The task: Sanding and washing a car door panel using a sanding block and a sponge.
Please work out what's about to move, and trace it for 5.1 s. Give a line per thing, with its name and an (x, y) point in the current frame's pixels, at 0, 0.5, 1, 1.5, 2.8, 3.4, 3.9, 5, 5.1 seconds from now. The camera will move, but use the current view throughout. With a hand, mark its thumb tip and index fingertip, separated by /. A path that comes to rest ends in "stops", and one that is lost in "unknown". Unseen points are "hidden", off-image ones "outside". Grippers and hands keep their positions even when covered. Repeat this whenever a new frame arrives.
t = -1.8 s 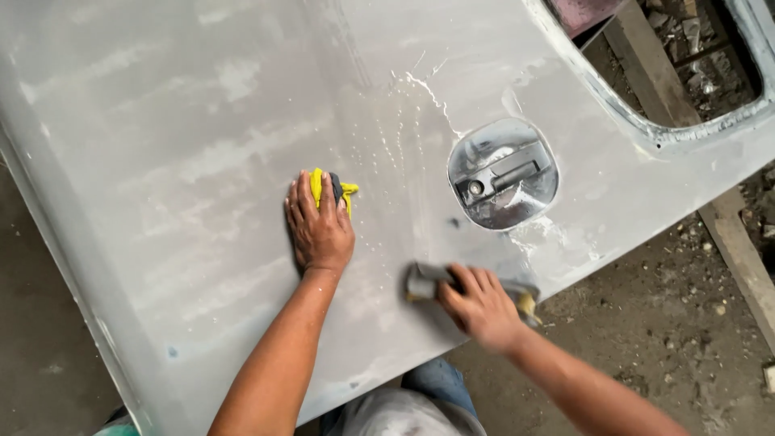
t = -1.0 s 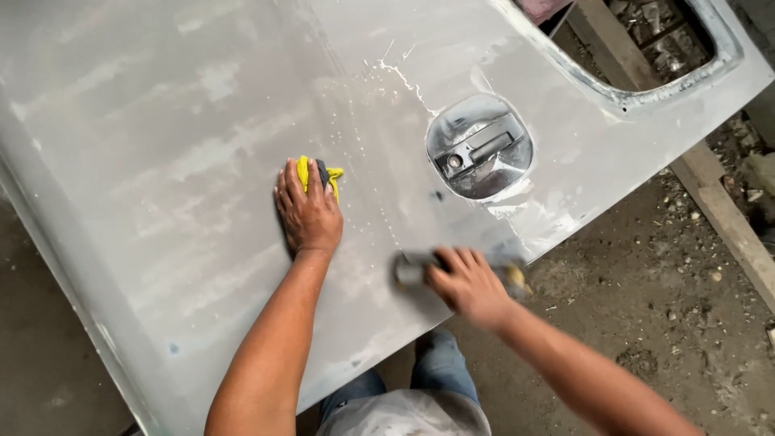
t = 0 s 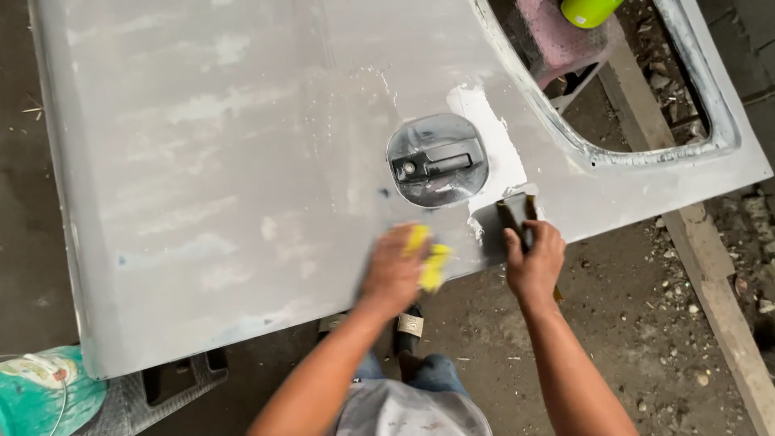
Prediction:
long dark sanding block: (528, 246) (467, 244) (476, 237) (478, 228) (468, 250) (296, 319) outside outside outside
yellow and gray sponge cloth: (425, 257) (389, 211) (368, 63) (345, 169) (364, 262) (153, 366) outside hidden hidden
left hand: (416, 267)/(429, 237) (392, 222)/(385, 187) (380, 79)/(370, 46) (346, 187)/(346, 155) (360, 281)/(371, 253) (160, 384)/(140, 361) outside (180, 395)/(196, 398) (186, 398)/(199, 403)
right hand: (509, 231)/(531, 224) (439, 240)/(452, 220) (451, 238)/(462, 217) (453, 231)/(465, 211) (442, 244)/(456, 223) (284, 320)/(283, 291) outside/(110, 408) (151, 397)/(150, 409) (143, 401)/(142, 413)

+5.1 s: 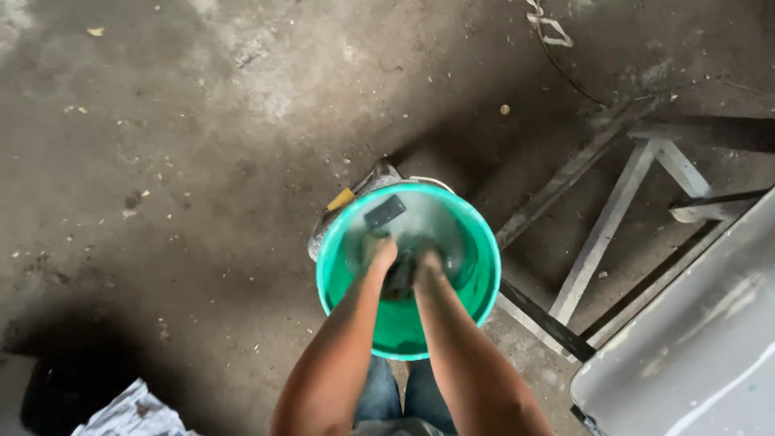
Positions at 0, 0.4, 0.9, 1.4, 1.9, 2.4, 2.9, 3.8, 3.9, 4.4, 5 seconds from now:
long dark sanding block: (403, 274) (409, 294) (415, 254) (402, 267) (435, 272) (673, 373) outside outside outside outside outside
yellow and gray sponge cloth: hidden (409, 267) (386, 234) (414, 237) (461, 240) (732, 331) (696, 264) outside outside outside outside
left hand: (392, 234)/(387, 243) (407, 234)/(393, 238) (376, 213)/(374, 206) (409, 244)/(404, 227) (476, 240)/(444, 233) (752, 330)/(746, 303) (685, 284)/(721, 248) outside outside outside outside
right hand: (420, 228)/(401, 232) (414, 228)/(394, 236) (424, 223)/(420, 220) (416, 228)/(405, 228) (474, 236)/(465, 222) (735, 385)/(721, 379) outside outside outside outside outside

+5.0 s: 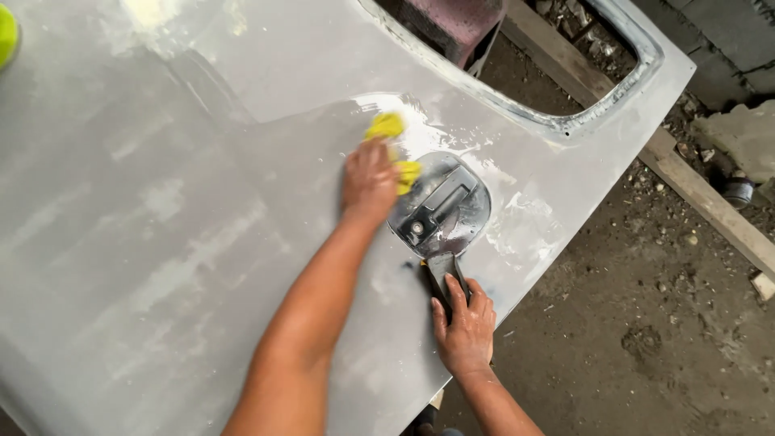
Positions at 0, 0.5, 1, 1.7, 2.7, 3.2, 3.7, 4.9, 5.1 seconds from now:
long dark sanding block: (454, 300) (511, 250) (514, 210) (515, 215) (524, 244) (451, 126) (502, 203) (516, 220) (510, 208)
yellow and gray sponge cloth: (392, 150) (215, 311) (365, 98) (365, 115) (327, 175) (343, 154) (346, 153) (342, 148) (342, 148)
left hand: (395, 168)/(383, 141) (238, 328)/(205, 309) (408, 118)/(384, 90) (404, 137)/(386, 113) (356, 195)/(337, 171) (371, 174)/(356, 158) (374, 172)/(355, 145) (371, 167)/(354, 138) (371, 168)/(353, 139)
right hand: (435, 304)/(450, 275) (489, 251)/(504, 225) (491, 212)/(497, 183) (492, 214)/(497, 186) (505, 252)/(505, 222) (425, 127)/(425, 104) (478, 217)/(468, 189) (496, 235)/(484, 207) (483, 221)/(474, 192)

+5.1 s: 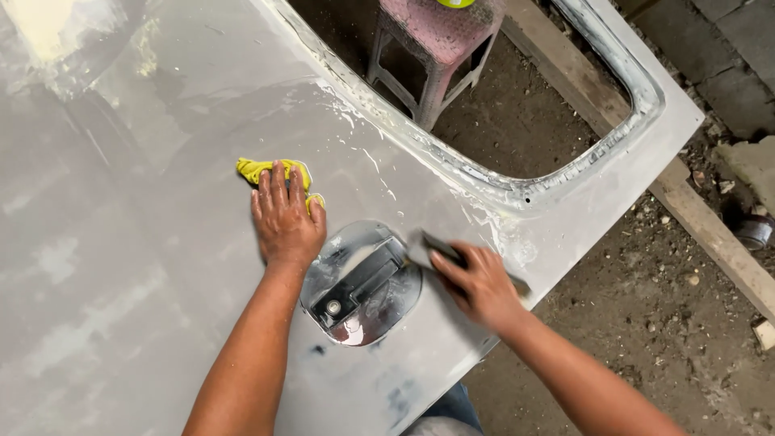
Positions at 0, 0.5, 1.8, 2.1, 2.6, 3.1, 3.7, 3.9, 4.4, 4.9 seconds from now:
long dark sanding block: (469, 269) (475, 294) (477, 230) (489, 244) (476, 307) (419, 215) (412, 192) (458, 266) (405, 184) (445, 256)
yellow and gray sponge cloth: (277, 178) (277, 178) (274, 180) (275, 179) (275, 181) (273, 183) (306, 190) (353, 199) (350, 207) (339, 207)
left hand: (314, 201)/(292, 167) (315, 199)/(288, 167) (314, 202)/(285, 169) (315, 202)/(285, 169) (315, 203)/(286, 171) (313, 205)/(283, 173) (338, 220)/(321, 186) (367, 237)/(367, 205) (363, 249)/(363, 219) (356, 242)/(346, 213)
right hand: (438, 277)/(426, 248) (454, 305)/(440, 275) (450, 238)/(444, 207) (464, 249)/(460, 220) (454, 316)/(438, 287) (394, 228)/(381, 195) (387, 200)/(381, 169) (433, 275)/(421, 242) (378, 189)/(375, 158) (418, 264)/(406, 235)

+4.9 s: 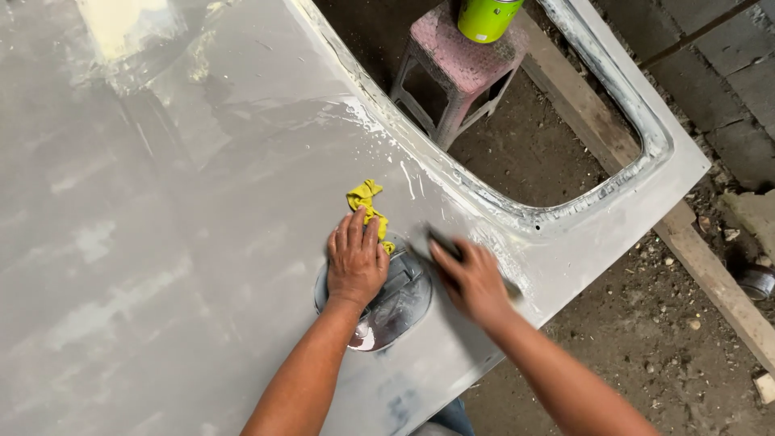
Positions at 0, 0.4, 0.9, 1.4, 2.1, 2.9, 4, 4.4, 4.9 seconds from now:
long dark sanding block: (466, 268) (467, 275) (431, 184) (477, 286) (478, 282) (460, 230) (485, 303) (431, 219) (479, 276)
right hand: (438, 274)/(430, 244) (438, 283)/(429, 252) (406, 186)/(405, 157) (452, 295)/(438, 267) (454, 296)/(440, 267) (434, 230)/(431, 202) (467, 313)/(451, 284) (408, 232)/(401, 201) (454, 276)/(446, 249)

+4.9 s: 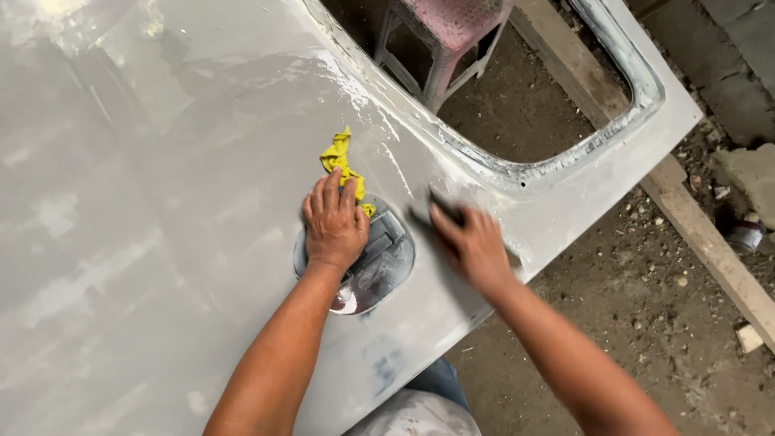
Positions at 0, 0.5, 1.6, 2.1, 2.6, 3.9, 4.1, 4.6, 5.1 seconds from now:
long dark sanding block: (465, 235) (456, 334) (467, 348) (466, 270) (536, 232) (517, 250) (464, 355) (469, 257) (448, 177)
right hand: (441, 236)/(431, 208) (436, 336)/(429, 304) (443, 341)/(450, 309) (445, 262)/(450, 229) (515, 227)/(530, 199) (495, 237)/(507, 206) (438, 355)/(441, 322) (442, 253)/(446, 220) (423, 176)/(422, 142)

